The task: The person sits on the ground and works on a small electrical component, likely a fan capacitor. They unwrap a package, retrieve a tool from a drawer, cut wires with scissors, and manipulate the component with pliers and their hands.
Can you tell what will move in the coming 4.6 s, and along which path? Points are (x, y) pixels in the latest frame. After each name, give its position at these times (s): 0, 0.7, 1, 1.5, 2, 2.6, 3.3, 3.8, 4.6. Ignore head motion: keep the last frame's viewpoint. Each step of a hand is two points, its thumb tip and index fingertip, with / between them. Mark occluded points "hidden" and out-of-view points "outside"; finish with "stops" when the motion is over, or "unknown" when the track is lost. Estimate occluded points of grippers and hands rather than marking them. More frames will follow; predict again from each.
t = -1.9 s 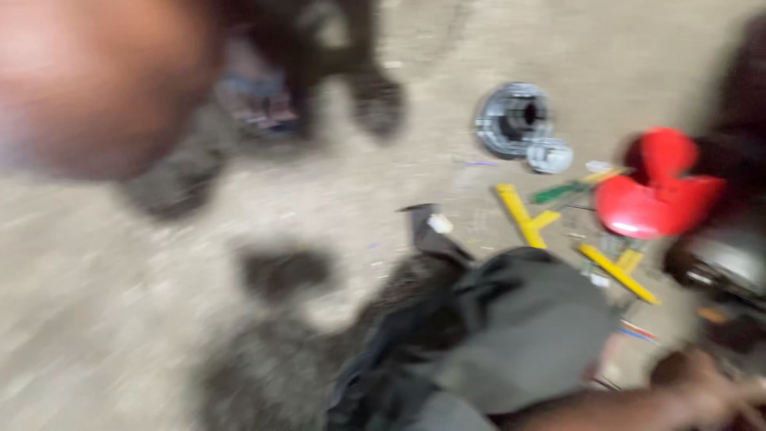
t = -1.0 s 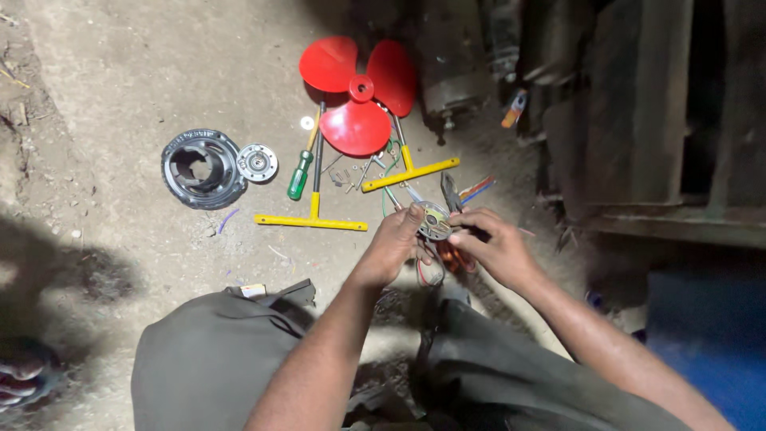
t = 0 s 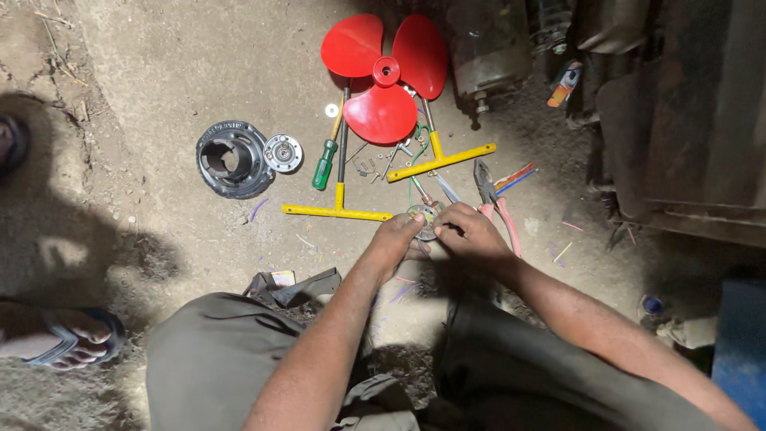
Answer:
round metal motor brush plate with wires: (424, 223) (432, 231) (440, 224) (470, 240) (561, 336) (494, 399) (492, 414) (495, 416) (505, 416)
left hand: (421, 216)/(431, 221) (437, 239)/(437, 238) (376, 188)/(380, 187) (350, 157)/(349, 156) (360, 175)/(365, 169) (491, 393)/(488, 370) (487, 417)/(483, 397) (477, 401)/(477, 378) (498, 399)/(496, 384)
right hand: (440, 233)/(438, 228) (437, 228)/(431, 216) (446, 220)/(442, 209) (483, 237)/(479, 222) (587, 336)/(594, 298) (505, 388)/(517, 368) (507, 408)/(520, 407) (513, 405)/(521, 408) (512, 415)/(524, 405)

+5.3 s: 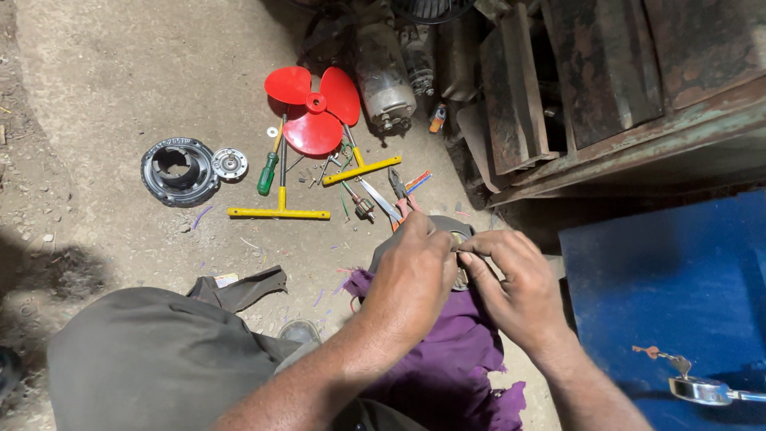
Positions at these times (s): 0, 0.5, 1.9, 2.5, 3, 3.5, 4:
round metal motor brush plate with wires: (460, 262) (465, 261) (479, 250) (495, 262) (486, 253) stops
left hand: (449, 257)/(447, 244) (454, 258)/(454, 244) (471, 267)/(464, 252) (482, 286)/(478, 262) (476, 275)/(474, 256) (470, 271)/(469, 253) (468, 275)/(473, 251)
right hand: (464, 258)/(469, 248) (467, 262)/(476, 247) (500, 267)/(494, 249) (494, 262)/(487, 271) (501, 268)/(499, 250) (504, 278)/(493, 257) (500, 276)/(500, 257)

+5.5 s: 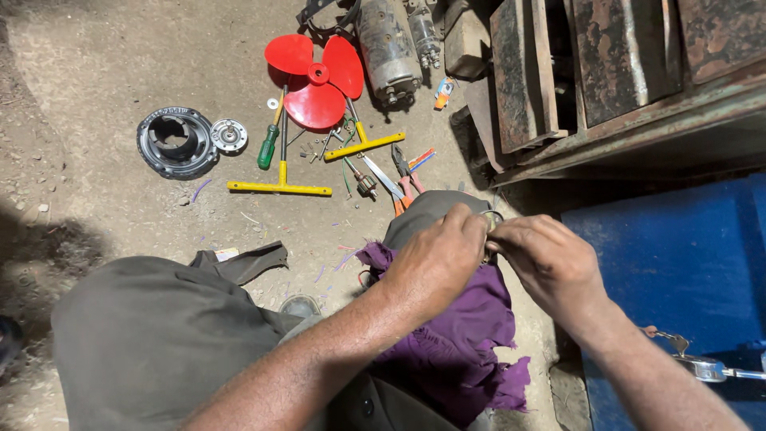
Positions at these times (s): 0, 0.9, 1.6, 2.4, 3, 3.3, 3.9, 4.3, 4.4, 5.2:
round metal motor brush plate with wires: (491, 235) (480, 234) (487, 234) (499, 228) (503, 229) (513, 232) (547, 246) (558, 246) stops
left hand: (477, 244)/(473, 230) (475, 240)/(464, 224) (475, 244)/(467, 220) (472, 238)/(464, 215) (490, 241)/(482, 221) (294, 150)/(294, 146) (300, 156)/(301, 156) (377, 172)/(376, 173) (410, 247)/(407, 244) (418, 346)/(433, 325)
right hand: (500, 248)/(499, 233) (498, 241)/(486, 224) (497, 242)/(491, 221) (493, 248)/(496, 220) (496, 230)/(495, 216) (521, 254)/(522, 238) (562, 283)/(561, 263) (586, 292)/(587, 287) (582, 310)/(575, 311) (456, 377)/(475, 340)

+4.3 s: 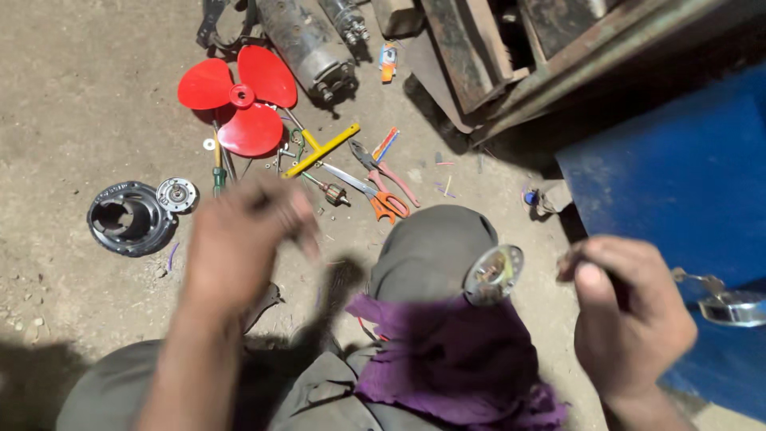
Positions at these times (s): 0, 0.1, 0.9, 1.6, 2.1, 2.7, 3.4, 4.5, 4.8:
round metal motor brush plate with wires: (493, 274) (493, 274) (493, 274) (457, 266) (429, 268) (435, 269) (438, 262) stops
purple cloth rag: (449, 359) (449, 359) (433, 366) (443, 395) stops
left hand: (306, 209)/(308, 208) (356, 290)/(354, 285) (404, 380)/(415, 353) (422, 345)/(438, 330) (424, 273)/(428, 254) (433, 273)/(433, 260) (437, 280)/(442, 256) (448, 290)/(467, 268) (470, 295)/(476, 271)
right hand: (577, 273)/(577, 265) (573, 298)/(566, 300) (455, 399)/(464, 357) (476, 270)/(479, 235) (439, 238)/(427, 214) (451, 270)/(455, 259) (449, 285)/(462, 266) (478, 280)/(483, 265) (488, 272)/(490, 271)

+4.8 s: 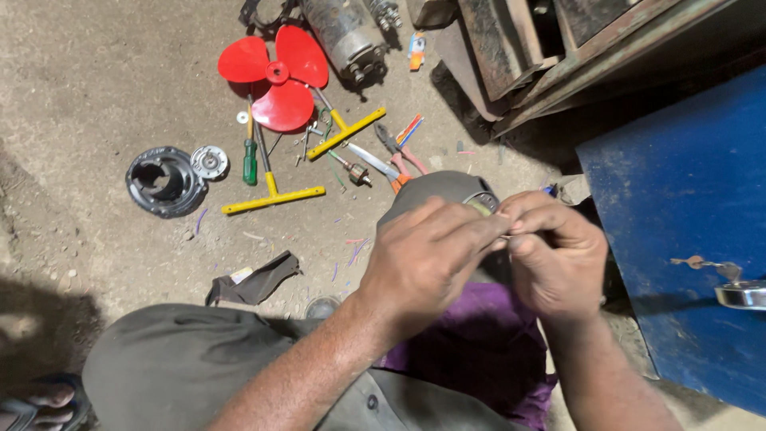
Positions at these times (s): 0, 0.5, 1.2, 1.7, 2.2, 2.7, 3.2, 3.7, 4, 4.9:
dark gray sandpaper strip: (256, 281) (264, 274) (221, 224) (277, 271) (508, 292) (538, 290) (524, 238) (504, 232) (492, 244) (490, 223)
left hand: (499, 247)/(509, 220) (269, 244)/(263, 231) (167, 217)/(161, 201) (235, 276)/(236, 263) (388, 331)/(426, 303) (468, 264)/(479, 236) (465, 234)/(471, 215) (464, 229)/(465, 214) (472, 223)/(472, 208) (468, 222)/(474, 204)
right hand: (515, 233)/(517, 232) (586, 176)/(583, 174) (505, 226)/(491, 189) (400, 237)/(384, 231) (553, 243)/(543, 197) (530, 290)/(521, 247) (535, 256)/(532, 225) (515, 245)/(513, 212) (505, 253)/(504, 219) (513, 217)/(495, 194)

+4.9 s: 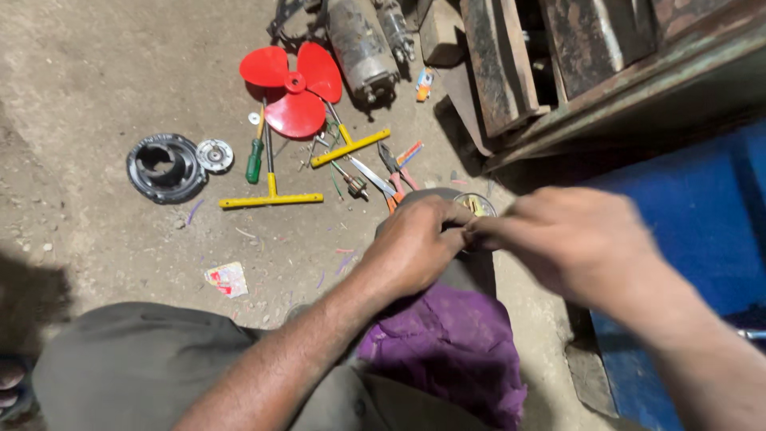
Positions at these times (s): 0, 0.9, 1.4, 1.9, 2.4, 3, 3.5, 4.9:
round metal motor brush plate with wires: (472, 218) (471, 226) (472, 219) (468, 223) (471, 224) (467, 216) (429, 257) (452, 238)
dark gray sandpaper strip: (483, 237) (527, 205) (527, 211) (528, 218) (518, 217) (476, 238) (448, 224) hidden
purple cloth rag: (445, 350) (445, 350) (445, 350) (445, 350) (445, 350) (445, 350) (445, 350) (464, 318)
left hand: (462, 237)/(468, 222) (461, 235)/(468, 227) (464, 235)/(465, 223) (465, 237)/(469, 229) (453, 235)/(466, 226) (450, 234)/(465, 225) (414, 273)/(423, 265) (462, 313)/(464, 296)
right hand: (504, 233)/(491, 210) (543, 211)/(508, 190) (518, 262)/(493, 238) (529, 213)/(505, 191) (516, 219)/(504, 201) (509, 235)/(491, 219) (444, 203)/(446, 196) (496, 279)/(514, 261)

